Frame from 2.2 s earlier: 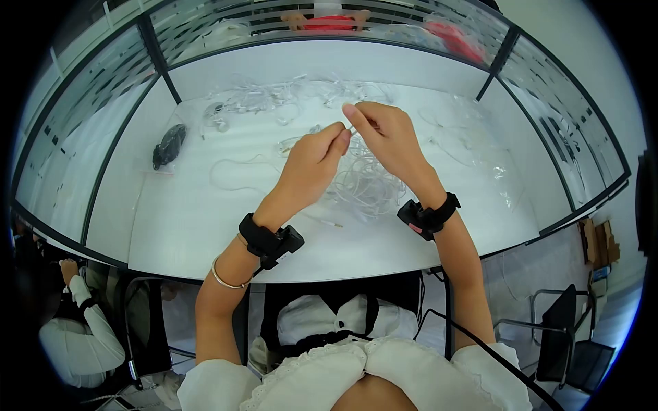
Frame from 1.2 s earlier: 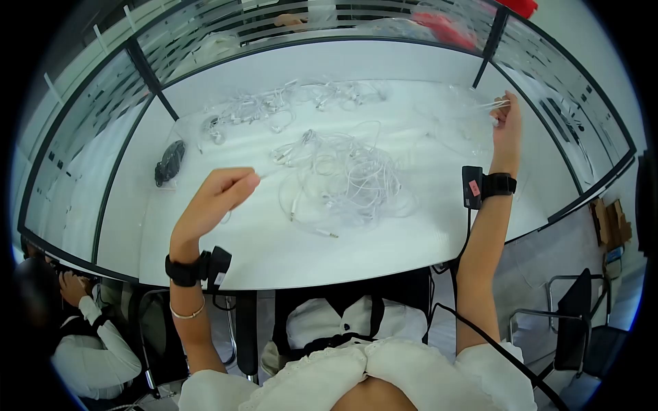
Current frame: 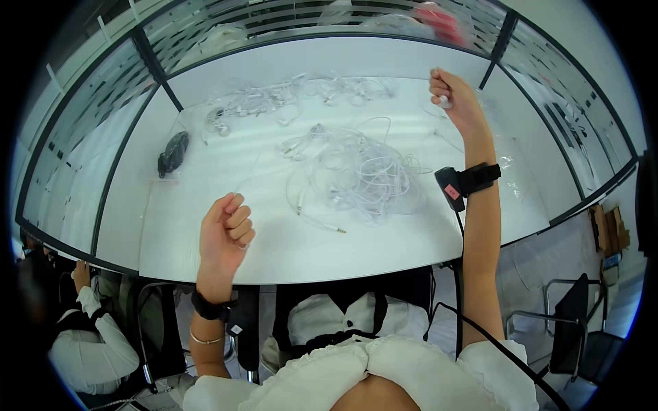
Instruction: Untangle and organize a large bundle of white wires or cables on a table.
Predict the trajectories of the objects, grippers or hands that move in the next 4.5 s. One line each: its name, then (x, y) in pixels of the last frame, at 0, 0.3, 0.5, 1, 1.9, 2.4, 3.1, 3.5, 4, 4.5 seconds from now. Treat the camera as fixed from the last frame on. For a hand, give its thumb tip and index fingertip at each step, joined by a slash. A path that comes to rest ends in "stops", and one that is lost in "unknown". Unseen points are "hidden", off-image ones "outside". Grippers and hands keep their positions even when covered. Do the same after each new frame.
white earphone cable: (334, 139) (282, 156) (279, 175) (278, 170) (295, 178) (282, 177) (284, 158) (297, 157) (303, 164) (268, 179)
left hand: (229, 192)/(226, 212) (258, 174)/(264, 190) (264, 172)/(285, 172) (269, 171)/(285, 173) (271, 149)/(280, 170) (252, 147)/(265, 165) (261, 137)/(281, 153) (292, 153)/(311, 149) (281, 150)/(294, 160) (267, 157)/(269, 182)
right hand: (438, 69)/(435, 78) (305, 115)/(310, 116) (283, 165)/(292, 159) (299, 201)/(288, 176) (304, 177)/(306, 175) (322, 189)/(329, 187) (305, 164)/(315, 189) (309, 169)/(312, 172) (310, 170)/(311, 171) (364, 154)/(350, 128)

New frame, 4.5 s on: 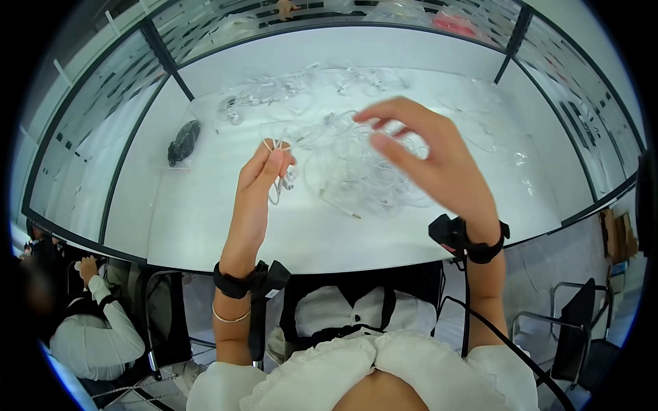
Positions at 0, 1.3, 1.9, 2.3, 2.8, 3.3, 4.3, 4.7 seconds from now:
white earphone cable: (279, 166) (331, 207) (354, 230) (368, 245) (328, 136) (316, 193) (328, 206) (355, 229)
left hand: (278, 144)/(280, 170) (268, 226)/(256, 252) (292, 254)/(277, 278) (312, 266)/(301, 287) (280, 173)/(279, 201) (320, 179)/(332, 206) (311, 190)/(306, 222) (365, 233)/(355, 262)
right hand: (378, 142)/(364, 115) (395, 196)/(391, 206) (422, 207)/(433, 227) (433, 224)/(435, 242) (404, 116)/(413, 158) (326, 203)/(324, 195) (364, 195)/(370, 216) (348, 196)/(352, 186)

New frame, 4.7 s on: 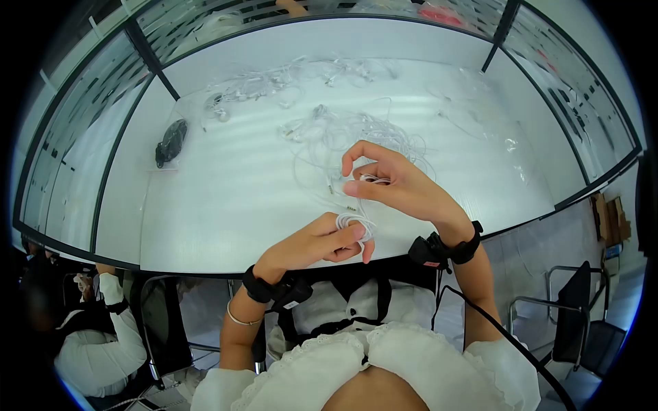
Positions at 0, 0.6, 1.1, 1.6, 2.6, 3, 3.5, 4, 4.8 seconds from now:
white earphone cable: (355, 222) (324, 172) (317, 170) (332, 170) (338, 175) (339, 171) (344, 170) (347, 163) (356, 163)
left hand: (365, 225)/(356, 255) (326, 164)/(340, 183) (324, 171)/(338, 172) (337, 176)/(347, 159) (356, 189)/(355, 196) (345, 183)/(343, 181) (351, 183)/(346, 173) (335, 145)/(339, 172) (336, 147)/(343, 172)
right hand: (347, 189)/(349, 178) (376, 156)/(368, 137) (347, 203)/(333, 173) (345, 178)/(346, 167) (353, 179)/(357, 171) (352, 175)/(358, 165) (357, 176)/(365, 166) (357, 181)/(364, 170) (361, 182)/(368, 172)

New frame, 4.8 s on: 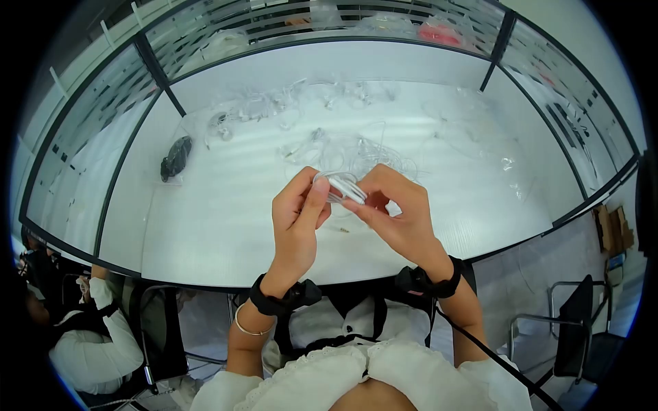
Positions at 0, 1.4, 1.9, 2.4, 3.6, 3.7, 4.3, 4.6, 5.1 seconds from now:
white earphone cable: (343, 188) (377, 211) (359, 202) (295, 209) (241, 126) (243, 127) (231, 137) (231, 137) hidden
small knotted white earphone bundle: (305, 144) (305, 144) (305, 144) (305, 144) (305, 144) (305, 144) (305, 144) (306, 137) (253, 139)
large tangle of white cables: (367, 164) (367, 164) (367, 164) (367, 164) (367, 164) (367, 164) (367, 164) (355, 175) (360, 177)
left hand: (324, 173)/(332, 196) (333, 244)/(325, 268) (358, 236)/(371, 213) (302, 188)/(322, 206) (249, 137)/(232, 115) (252, 141)/(235, 118) (298, 157)/(299, 141) (292, 151)/(301, 133) (253, 120)/(255, 116)
right hand: (349, 205)/(354, 197) (419, 165)/(417, 172) (385, 203)/(389, 192) (375, 247)/(362, 219) (390, 248)/(384, 247) (392, 250)/(387, 249) (325, 134)/(318, 121) (332, 144)/(332, 135) (335, 126)/(330, 121)

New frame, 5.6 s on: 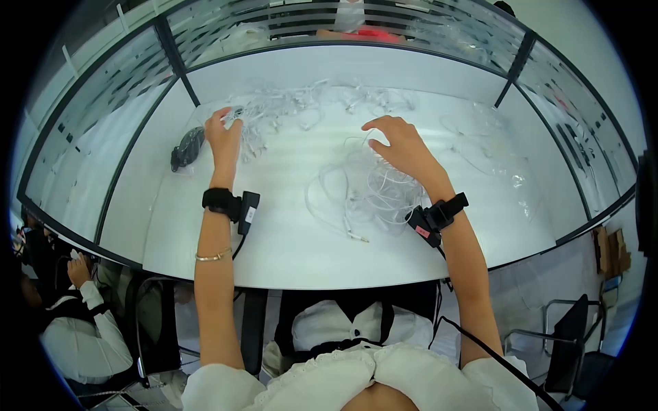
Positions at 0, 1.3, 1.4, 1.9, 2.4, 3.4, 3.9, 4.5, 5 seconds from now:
large tangle of white cables: (386, 185) (398, 189) (400, 185) (416, 142) (367, 180) (368, 188) (367, 190) (367, 156) (364, 172)
left hand: (239, 122)/(232, 111) (257, 114)/(257, 117) (242, 111)/(240, 113) (236, 126)/(229, 112) (324, 163)/(349, 146) (354, 199)/(352, 152) (342, 180)/(362, 150) (305, 141)/(320, 122) (293, 127)/(307, 111)
right hand: (373, 141)/(370, 129) (403, 175)/(407, 165) (408, 166)/(417, 165) (432, 110)/(427, 107) (397, 128)/(384, 135) (383, 173)/(372, 156) (371, 177)/(369, 169) (472, 66)/(459, 67) (434, 87)/(423, 95)

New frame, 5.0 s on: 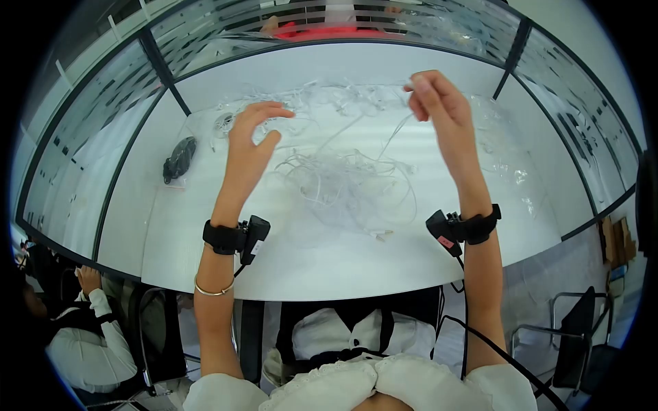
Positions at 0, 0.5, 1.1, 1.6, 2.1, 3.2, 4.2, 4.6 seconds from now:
large tangle of white cables: (344, 182) (358, 192) (348, 140) (338, 141) (331, 159) (321, 149) (324, 157) (325, 158)
left hand: (273, 135)/(287, 118) (311, 145)/(305, 176) (248, 22)/(271, 43) (225, 33)/(251, 44) (285, 73)/(275, 62) (298, 59)/(307, 82) (323, 116)/(327, 103) (324, 102)/(319, 102)
right hand: (419, 82)/(408, 92) (386, 124)/(382, 104) (394, 77)/(397, 96) (384, 53)/(381, 91) (370, 91)/(372, 113) (354, 104)/(356, 114) (333, 106)/(337, 98) (344, 98)/(347, 100)

